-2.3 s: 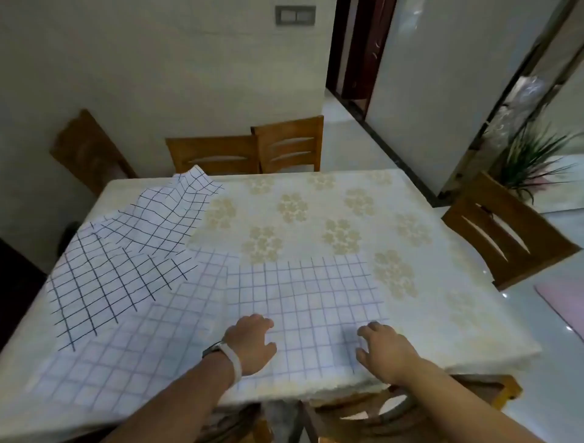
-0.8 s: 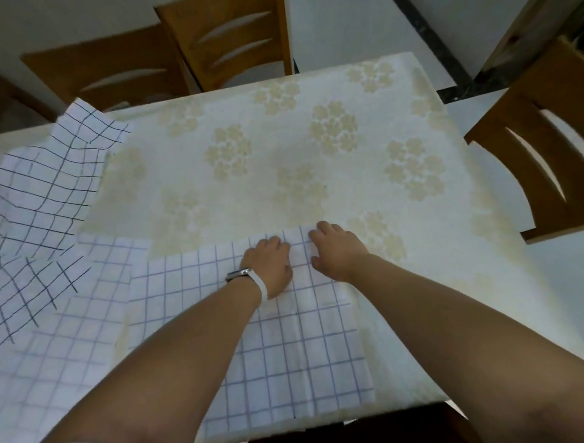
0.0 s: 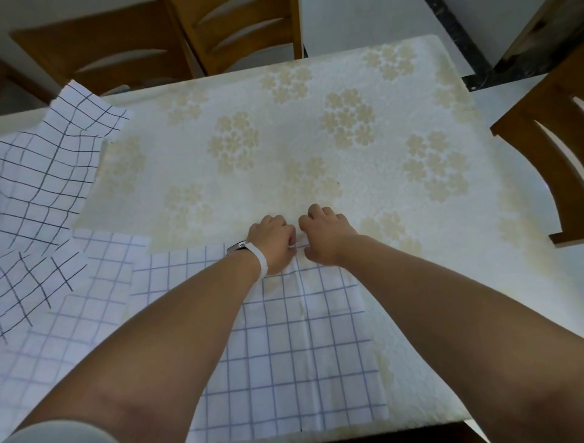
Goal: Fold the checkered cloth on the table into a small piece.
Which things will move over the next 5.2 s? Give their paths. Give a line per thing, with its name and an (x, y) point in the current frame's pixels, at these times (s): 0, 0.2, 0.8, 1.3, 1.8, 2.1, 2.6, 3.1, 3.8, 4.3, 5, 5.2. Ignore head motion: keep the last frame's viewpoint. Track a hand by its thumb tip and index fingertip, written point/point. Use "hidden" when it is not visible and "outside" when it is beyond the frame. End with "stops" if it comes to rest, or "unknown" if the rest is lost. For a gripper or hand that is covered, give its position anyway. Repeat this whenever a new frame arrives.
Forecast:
white checkered cloth: (269, 333) (268, 337) (278, 331) (264, 360) (274, 354) (277, 354) (274, 360) (277, 355) (278, 358) (294, 378) (296, 378) (289, 379)
left hand: (296, 245)/(291, 243) (291, 247)/(291, 244) (237, 247)/(238, 249) (184, 316)/(185, 316) (184, 412)/(192, 404) (197, 434)/(209, 391) (246, 406)/(245, 355) (268, 382)/(260, 329) (254, 388)/(258, 350) (379, 339)/(383, 328) (391, 348)/(393, 341) (392, 346)/(395, 348)
right hand: (307, 247)/(304, 227) (308, 246)/(302, 241) (335, 252)/(330, 246) (355, 325)/(348, 326) (343, 422)/(342, 404) (334, 431)/(326, 384) (290, 396)/(288, 351) (280, 361)/(285, 315) (299, 355)/(305, 317) (393, 386)/(412, 367) (397, 377)/(412, 365) (400, 381)/(405, 394)

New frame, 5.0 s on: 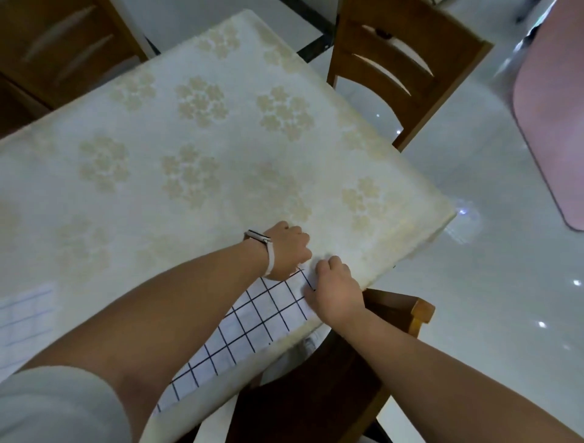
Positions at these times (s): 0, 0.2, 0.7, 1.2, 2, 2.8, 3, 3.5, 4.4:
white checkered cloth: (242, 329) (234, 332) (207, 347) (165, 366) (161, 361) (153, 364) (156, 354) (156, 351) (171, 359)
left hand: (295, 263)/(298, 258) (292, 259)/(295, 260) (249, 252)/(254, 256) (149, 314)/(159, 318) (90, 377)/(101, 371) (141, 383)/(153, 353) (187, 361)/(190, 327) (206, 346)/(202, 312) (181, 310)/(199, 289)
right hand: (306, 281)/(317, 268) (309, 283)/(315, 289) (295, 292)/(301, 301) (204, 369)/(217, 365) (138, 427)/(141, 423) (162, 395)/(177, 382) (226, 363)/(223, 350) (227, 372)/(223, 348) (210, 334)/(214, 317)

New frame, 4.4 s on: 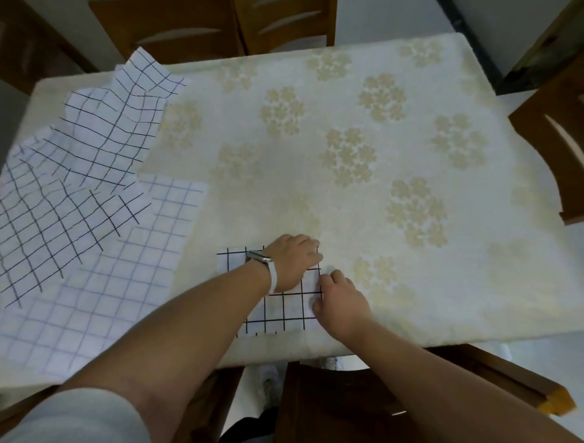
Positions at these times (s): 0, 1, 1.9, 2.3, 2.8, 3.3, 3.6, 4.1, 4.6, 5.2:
white checkered cloth: (274, 297) (288, 279) (277, 266) (279, 271) (282, 279) (279, 275) (278, 279) (284, 277) (269, 294) (306, 354)
left hand: (299, 262)/(320, 253) (294, 226)/(302, 233) (231, 251)/(241, 252) (233, 264)/(241, 260) (281, 280)/(292, 249) (275, 255)/(284, 235) (282, 248)/(281, 230) (264, 249)/(258, 243) (236, 282)/(238, 281) (262, 347)/(275, 324)
right hand: (316, 296)/(321, 284) (339, 271)/(341, 277) (273, 308)/(277, 308) (263, 317)/(273, 316) (296, 310)/(297, 287) (287, 301)/(293, 279) (294, 292)/(306, 277) (314, 278)/(314, 283) (297, 305)/(308, 304) (353, 378)/(345, 361)

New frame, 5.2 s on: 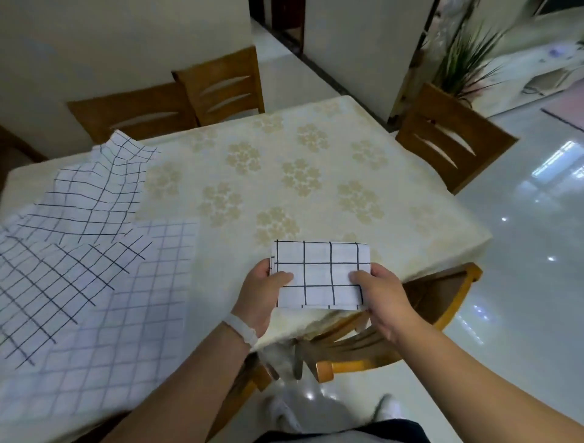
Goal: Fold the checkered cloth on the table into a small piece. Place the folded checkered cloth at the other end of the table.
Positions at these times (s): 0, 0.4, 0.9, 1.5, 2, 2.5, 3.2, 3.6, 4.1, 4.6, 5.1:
white checkered cloth: (319, 274) (437, 293) outside outside outside outside outside outside (544, 54) (500, 35) (453, 31)
left hand: (290, 278)/(294, 263) (409, 292)/(411, 276) outside outside outside outside outside (581, 67)/(580, 66) (533, 52)/(534, 50) (496, 34)/(493, 34) (451, 30)/(449, 29)
right hand: (353, 278)/(345, 270) (474, 301)/(466, 289) outside outside outside outside outside outside (557, 57)/(554, 53) (508, 38)/(506, 34) (460, 30)/(456, 33)

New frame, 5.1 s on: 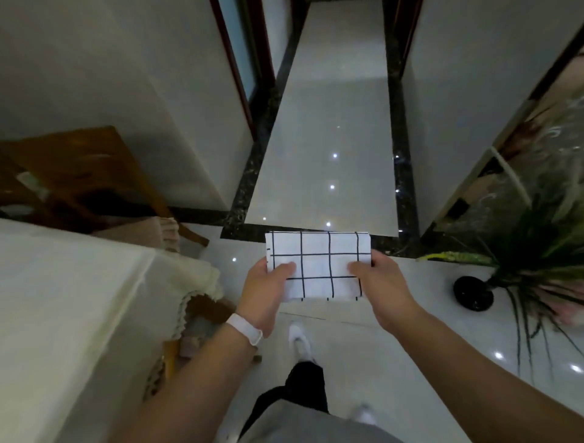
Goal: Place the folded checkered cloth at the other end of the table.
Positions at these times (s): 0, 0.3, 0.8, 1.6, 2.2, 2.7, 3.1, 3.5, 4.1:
white checkered cloth: (318, 265) (290, 204) (219, 173) (141, 182) (104, 253) (103, 280) (108, 285) stops
left hand: (295, 264)/(296, 260) (262, 202)/(265, 196) (191, 173)/(193, 168) (122, 177)/(121, 176) (64, 260)/(65, 265) (64, 303)/(57, 307) (67, 308)/(68, 311) (91, 285)/(66, 282) (84, 289)/(64, 288)
right hand: (350, 266)/(346, 263) (307, 197)/(300, 193) (230, 154)/(224, 152) (146, 147)/(137, 144) (100, 220)/(96, 225) (105, 252)/(105, 251) (108, 257)/(105, 251) (105, 268)/(85, 265) (105, 267)/(87, 267)

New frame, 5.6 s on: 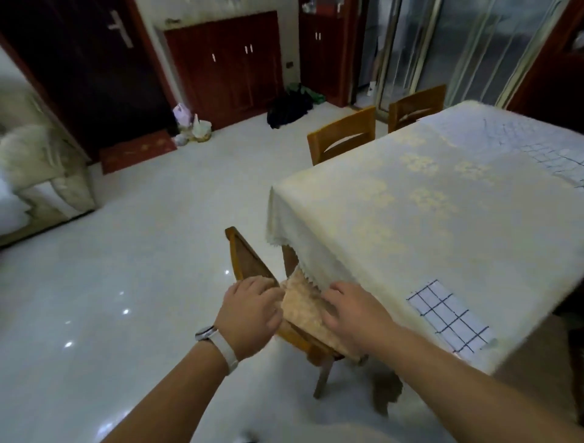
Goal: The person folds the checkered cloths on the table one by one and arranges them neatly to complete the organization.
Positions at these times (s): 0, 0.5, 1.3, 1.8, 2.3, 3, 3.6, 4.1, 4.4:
left hand: (282, 310)/(283, 297) (146, 301)/(151, 289) (152, 200)/(154, 194) (164, 169)/(168, 165) (162, 128)/(168, 124) (219, 106)/(226, 105) (255, 84)/(262, 87) (284, 73)/(291, 77) (306, 73)/(313, 77)
right hand: (320, 309)/(318, 293) (202, 274)/(209, 262) (191, 206)/(194, 202) (195, 171)/(200, 170) (181, 128)/(189, 127) (237, 111)/(244, 112) (272, 92)/(278, 95) (293, 74)/(300, 77) (314, 72)/(320, 76)

